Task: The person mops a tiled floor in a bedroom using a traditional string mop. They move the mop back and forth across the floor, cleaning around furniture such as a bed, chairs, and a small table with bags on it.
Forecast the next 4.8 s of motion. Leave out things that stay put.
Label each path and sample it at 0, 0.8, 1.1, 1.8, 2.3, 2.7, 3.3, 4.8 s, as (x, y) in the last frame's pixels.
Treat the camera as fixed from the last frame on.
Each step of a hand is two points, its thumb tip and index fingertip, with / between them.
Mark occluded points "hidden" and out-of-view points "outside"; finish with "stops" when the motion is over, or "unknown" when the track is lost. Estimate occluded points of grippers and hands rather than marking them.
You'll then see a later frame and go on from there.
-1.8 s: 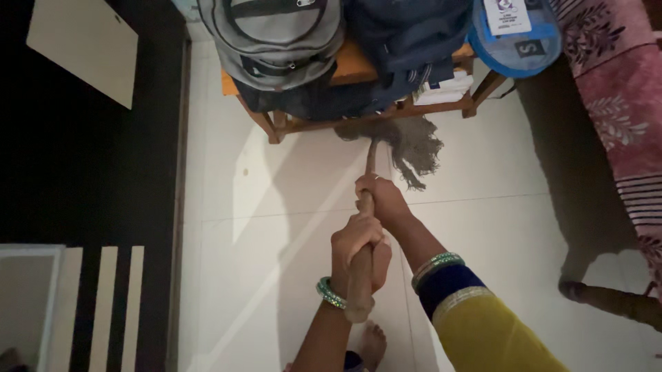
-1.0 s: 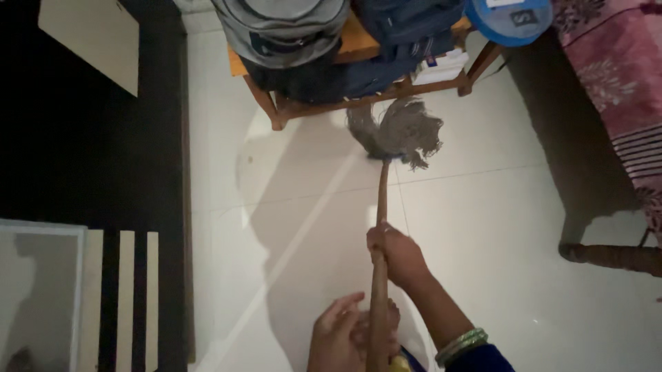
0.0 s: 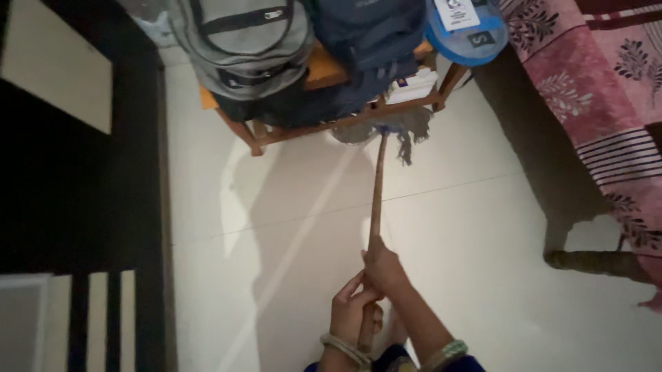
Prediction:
string mop with wooden handle: (378, 196) (382, 185) (375, 197) (370, 220) (379, 216) (380, 216) (367, 251) (320, 278)
left hand: (374, 288)/(370, 270) (412, 304)/(405, 300) (406, 304)/(399, 299) (401, 331)/(390, 321) (421, 326)/(405, 319) (426, 327)/(411, 317) outside outside
right hand: (365, 252)/(373, 241) (391, 273)/(407, 246) (386, 288)/(401, 257) (378, 300)/(390, 269) (386, 299)/(398, 265) (388, 300)/(399, 265) (395, 351)/(403, 308) outside

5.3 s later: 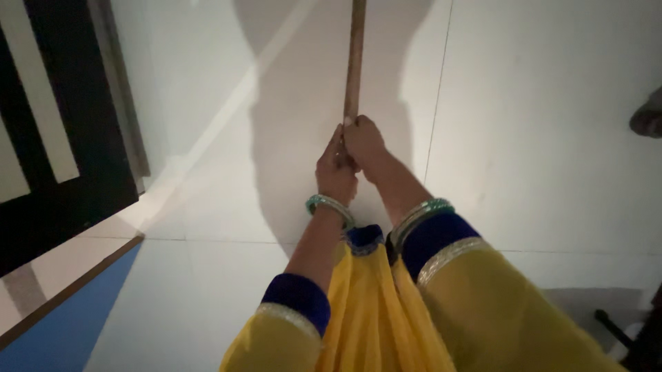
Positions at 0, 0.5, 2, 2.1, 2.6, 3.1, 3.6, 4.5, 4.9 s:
string mop with wooden handle: (357, 36) (339, 87) (333, 64) (333, 74) (315, 77) (317, 83) (317, 90) (349, 77) (361, 104)
left hand: (348, 155)/(341, 123) (318, 264)/(317, 245) (333, 178)/(323, 150) (327, 203)/(321, 173) (317, 207)/(308, 177) (318, 229)/(306, 198) (324, 236)/(319, 215) (335, 184)/(333, 158) (338, 246)/(330, 215)
right hand: (350, 118)/(346, 131) (326, 231)/(327, 230) (332, 145)/(334, 154) (329, 167)/(335, 170) (313, 174)/(322, 176) (310, 192)/(319, 196) (315, 199)/(320, 208) (338, 147)/(330, 159) (343, 214)/(339, 224)

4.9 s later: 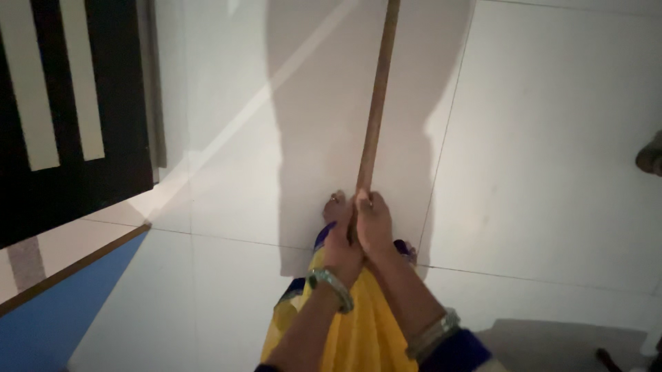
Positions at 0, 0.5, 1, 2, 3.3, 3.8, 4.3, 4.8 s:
string mop with wooden handle: (382, 74) (412, 24) (416, 54) (446, 43) (458, 12) (465, 46) (458, 40) (465, 49)
left hand: (361, 216)/(352, 185) (391, 129)/(389, 110) (398, 211)/(384, 179) (422, 182)/(411, 156) (451, 92)/(439, 71) (450, 178)/(435, 151) (448, 157)/(439, 131) (451, 162)/(437, 145)
right hand: (363, 188)/(359, 200) (391, 103)/(383, 114) (397, 179)/(388, 185) (425, 152)/(412, 162) (441, 80)/(432, 89) (450, 154)/(435, 164) (444, 134)/(435, 141) (454, 147)/(439, 157)

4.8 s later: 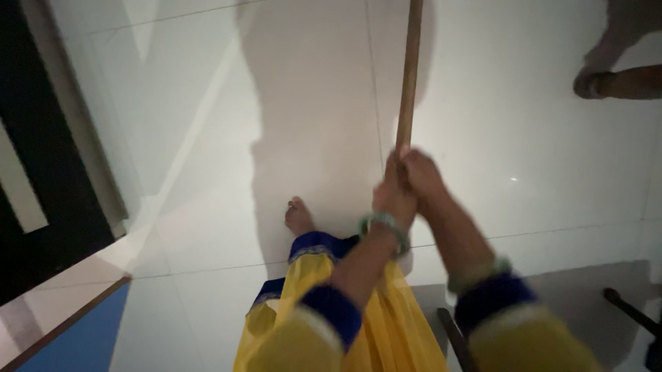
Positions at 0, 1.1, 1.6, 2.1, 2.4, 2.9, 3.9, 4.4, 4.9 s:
string mop with wooden handle: (411, 57) (407, 39) (363, 78) (354, 19) (338, 14) (271, 40) (131, 52) outside outside
left hand: (407, 167)/(394, 151) (399, 131)/(398, 118) (342, 226)/(338, 203) (361, 120)/(341, 90) (330, 119)/(342, 112) (295, 168)/(292, 136) (175, 147)/(174, 117) (171, 75)/(169, 44) (190, 52)/(167, 12)
right hand: (410, 152)/(397, 162) (399, 107)/(389, 116) (346, 192)/(337, 206) (356, 74)/(348, 87) (327, 80)/(328, 93) (277, 117)/(289, 115) (173, 106)/(176, 123) (178, 36)/(183, 50) (176, 21)/(186, 27)

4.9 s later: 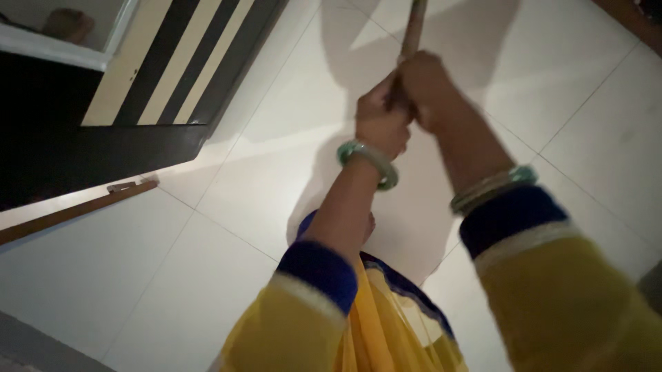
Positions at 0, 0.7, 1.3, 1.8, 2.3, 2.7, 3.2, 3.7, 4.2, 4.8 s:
string mop with wooden handle: (416, 21) (379, 85) (419, 15) (440, 18) (416, 90) (428, 52) (417, 40) (405, 28) (379, 77) (422, 5)
left hand: (407, 101)/(405, 62) (341, 250)/(334, 205) (404, 79)/(414, 48) (430, 77)/(437, 33) (383, 261)/(375, 216) (410, 143)/(400, 106) outside (380, 124)/(368, 91) (363, 240)/(350, 202) (430, 15)/(429, 1)
right hand: (395, 66)/(393, 72) (341, 187)/(340, 181) (410, 35)/(400, 43) (427, 35)/(418, 32) (378, 209)/(375, 189) (418, 124)/(402, 112) outside (370, 104)/(373, 93) (353, 209)/(368, 179) (437, 25)/outside

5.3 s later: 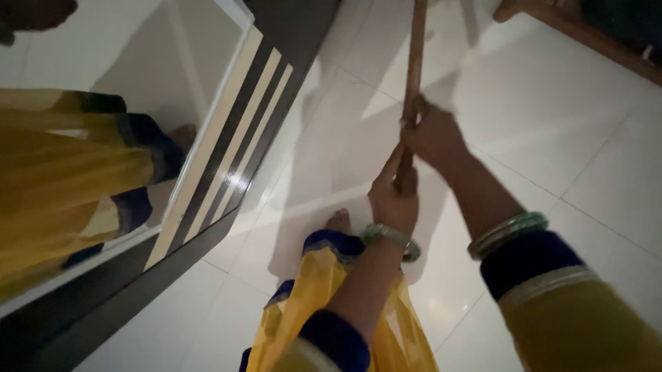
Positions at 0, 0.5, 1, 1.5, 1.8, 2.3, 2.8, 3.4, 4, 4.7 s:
string mop with wooden handle: (417, 43) (368, 103) (348, 105) (342, 125) (357, 162) (346, 203) (360, 121) (336, 129) (333, 168) (332, 124)
left hand: (412, 165)/(398, 141) (358, 295)/(350, 260) (346, 275)/(338, 237) (332, 271)/(324, 234) (331, 334)/(326, 297) outside/(314, 330) (350, 266)/(347, 216) (328, 270)/(320, 238) outside/(275, 333) (316, 181)/(320, 142)
right hand: (403, 124)/(412, 109) (351, 228)/(373, 205) (337, 202)/(353, 180) (330, 201)/(345, 185) (328, 270)/(350, 250) (319, 301)/(345, 270) (350, 182)/(366, 167) (330, 202)/(341, 186) (313, 301)/(308, 260) (351, 217)/(333, 166)

